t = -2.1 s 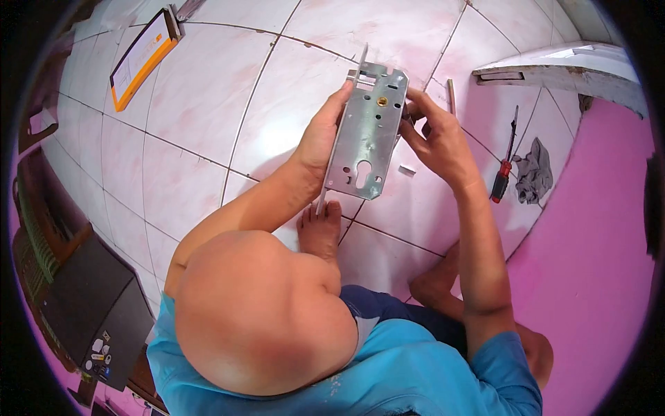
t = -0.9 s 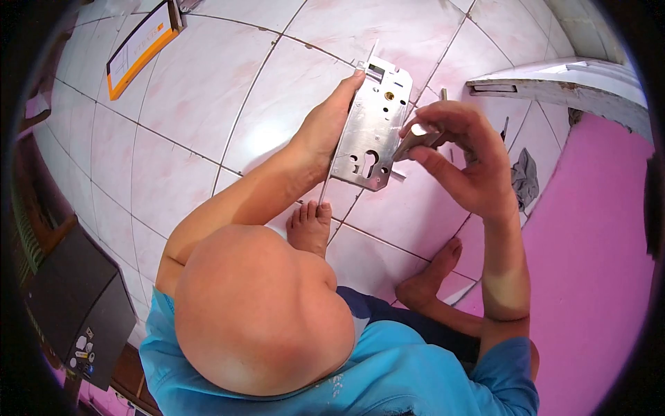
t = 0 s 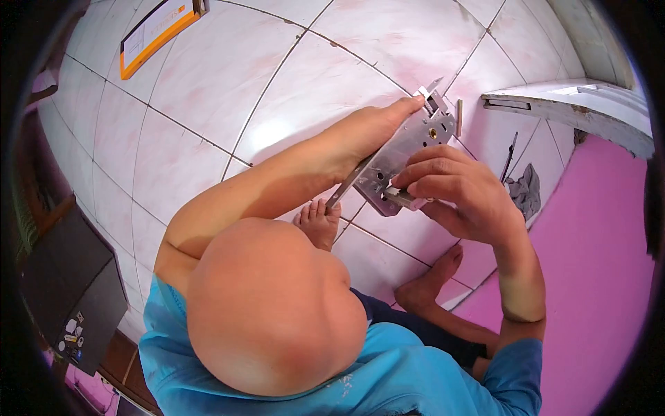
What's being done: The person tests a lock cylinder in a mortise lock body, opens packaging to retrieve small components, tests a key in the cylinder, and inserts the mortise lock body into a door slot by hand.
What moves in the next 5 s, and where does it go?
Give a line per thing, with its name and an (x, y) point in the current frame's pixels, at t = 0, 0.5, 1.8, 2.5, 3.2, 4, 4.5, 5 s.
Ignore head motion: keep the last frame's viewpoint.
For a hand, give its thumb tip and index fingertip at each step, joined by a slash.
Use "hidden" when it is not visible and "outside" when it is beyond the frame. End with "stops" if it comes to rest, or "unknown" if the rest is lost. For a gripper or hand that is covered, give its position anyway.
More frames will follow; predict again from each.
left hand: (419, 93)/(424, 133) (425, 103)/(426, 140) (405, 92)/(427, 127) (401, 96)/(417, 131) (411, 99)/(425, 139) (407, 101)/(422, 140) (405, 100)/(423, 136) (412, 95)/(431, 136)
right hand: (413, 206)/(411, 186) (422, 201)/(413, 189) (425, 194)/(414, 179) (422, 195)/(411, 185) (428, 211)/(408, 204) (420, 201)/(408, 192) (420, 203)/(410, 184) (422, 209)/(412, 197)

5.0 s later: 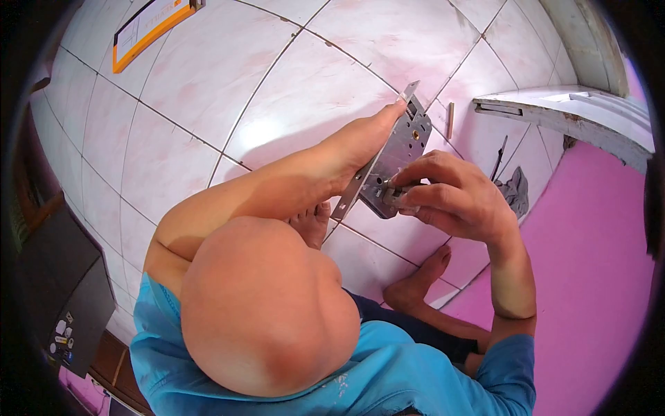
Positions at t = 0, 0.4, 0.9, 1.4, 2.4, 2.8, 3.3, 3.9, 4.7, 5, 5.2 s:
steel mortise lock body: (395, 154) (397, 156) (398, 154) (398, 140) (393, 108) (399, 104) (404, 87) (399, 81) (399, 96) stops
metal lock cylinder: (396, 196) (394, 194) (398, 192) (399, 181) (386, 152) (386, 162) (400, 159) (400, 156) (407, 146) stops
left hand: (408, 99)/(424, 139) (408, 103)/(419, 143) (406, 99)/(433, 138) (394, 93)/(427, 115) (374, 51)/(427, 77) (379, 47)/(424, 73) (417, 157)/(392, 68) (412, 164)/(393, 65) (426, 135)/(390, 84) (424, 136)/(383, 92) (418, 137)/(392, 90)
right hand: (415, 211)/(406, 199) (411, 212)/(403, 199) (405, 200)/(399, 176) (421, 179)/(408, 158) (394, 174)/(395, 163) (393, 174)/(399, 160) (414, 171)/(421, 154) (417, 169)/(420, 146) (418, 158)/(414, 144) (415, 158)/(411, 146) (413, 160)/(411, 148)

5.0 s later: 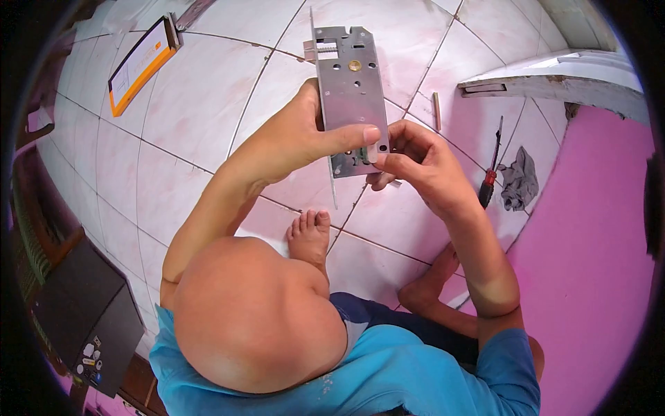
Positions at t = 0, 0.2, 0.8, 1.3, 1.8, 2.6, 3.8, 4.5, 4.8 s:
steel mortise lock body: (351, 102) (353, 103) (357, 107) (353, 102) (348, 95) (352, 92) (341, 103) (326, 89) (321, 84)
metal lock cylinder: (372, 149) (373, 151) (365, 154) (358, 151) (352, 136) (374, 148) (360, 137) (359, 127) (361, 128)
left hand: (375, 135)/(343, 98) (372, 136)/(350, 95) (369, 135)/(356, 102) (366, 130)/(353, 101) (348, 108)/(357, 92) (384, 125)/(353, 83) (332, 88)/(361, 94) (326, 88)/(328, 74) (327, 89)/(324, 68)
right hand: (377, 158)/(376, 146) (376, 159)/(377, 148) (371, 164)/(367, 150) (372, 162)/(374, 148) (382, 151)/(373, 124) (378, 137)/(369, 130) (365, 129)/(363, 133) (364, 152)/(373, 132) (361, 152)/(373, 135)

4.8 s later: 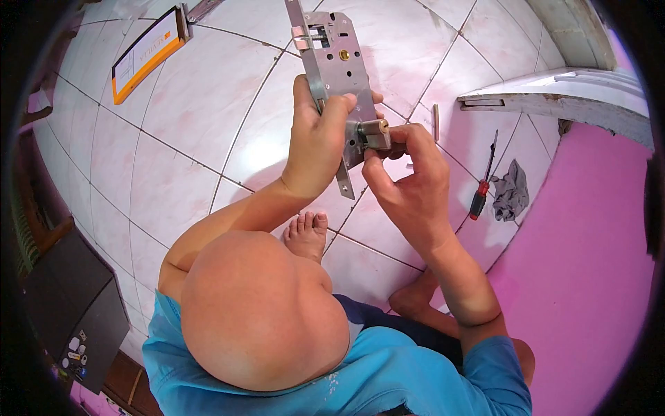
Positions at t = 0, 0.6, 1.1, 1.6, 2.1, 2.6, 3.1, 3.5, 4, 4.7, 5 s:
steel mortise lock body: (340, 88) (330, 84) (335, 84) (340, 90) (329, 89) (341, 113) (355, 121) (376, 139) (358, 129) (373, 153) (383, 156)
metal lock cylinder: (374, 133) (369, 131) (368, 130) (361, 120) (359, 124) (357, 156) (370, 159) (378, 175) (360, 163) (372, 188) (380, 189)
square metal spindle bar: (435, 122) (435, 122) (435, 122) (435, 122) (435, 122) (435, 122) (435, 122) (435, 122) (435, 122) (441, 119) (467, 135)
left hand: (347, 94)/(342, 73) (335, 90)/(341, 65) (336, 85)/(355, 63) (332, 82)/(368, 72) (328, 87)/(352, 73) (344, 128)/(338, 115) (359, 132)/(353, 124) (372, 144)/(367, 139) (357, 130)/(360, 121) (371, 154)/(376, 146) (383, 157)/(386, 147)
right hand: (373, 156)/(386, 140) (363, 150)/(384, 140) (374, 158)/(385, 139) (370, 158)/(378, 138) (353, 156)/(367, 145) (354, 164)/(365, 164) (367, 166)/(375, 165) (374, 182)/(385, 183) (388, 198)/(386, 177) (444, 148)/(446, 126) (451, 149)/(456, 127)

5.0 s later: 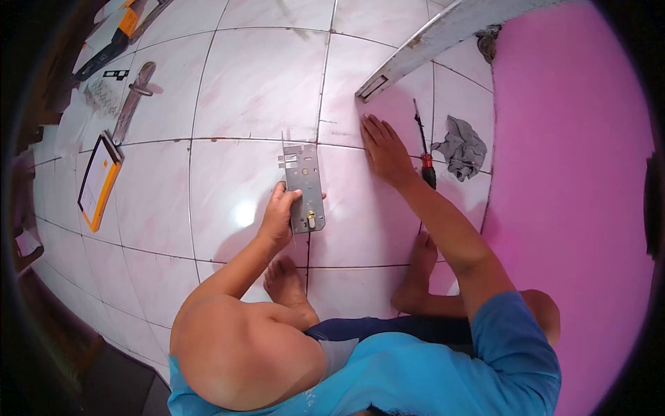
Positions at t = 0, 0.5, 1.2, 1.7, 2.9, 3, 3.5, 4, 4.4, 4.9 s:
steel mortise lock body: (303, 188) (312, 154) (389, 167) (376, 168) (372, 168) (372, 169) (371, 158) stops
metal lock cylinder: (311, 219) (308, 192) (390, 198) (380, 198) (376, 198) (373, 197) (370, 197) (370, 197) hidden hidden
square metal spindle bar: (365, 129) (416, 138) hidden hidden hidden hidden hidden hidden hidden hidden
left hand: (299, 191)/(302, 179) (309, 153)/(314, 143) (377, 171)/(375, 170) (370, 173)/(358, 174) (372, 179)/(356, 185) (369, 180)/(351, 184) (202, 128)/(189, 121) (180, 116)/(163, 112) (130, 144)/(123, 156) (127, 138)/(125, 147)
right hand: (368, 146)/(362, 124) (476, 163)/(472, 148) (389, 201)/(391, 184) (377, 202)/(386, 180) (376, 202)/(384, 178) (376, 202)/(385, 177) (397, 199)/(402, 177) (439, 179)/(451, 183) (249, 63)/(262, 56) outside

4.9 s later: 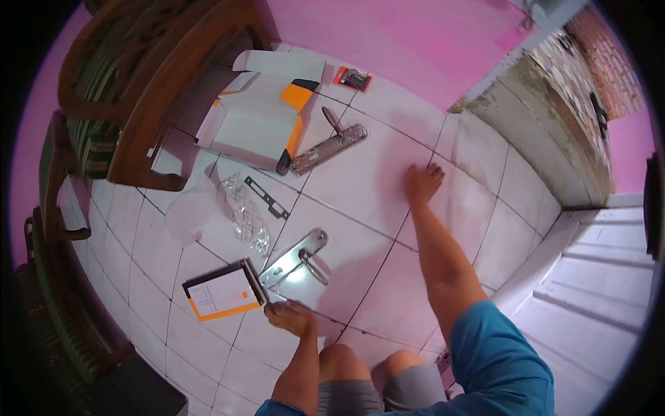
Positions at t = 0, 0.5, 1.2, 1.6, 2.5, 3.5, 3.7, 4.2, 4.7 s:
orange and black key packet: (352, 78) (352, 78) (350, 79) (360, 84) (434, 396) outside hidden outside hidden
left hand: (287, 301)/(281, 304) (291, 253)/(286, 256) (357, 85)/(349, 94) (356, 87)/(352, 89) (415, 415)/(427, 404) unknown

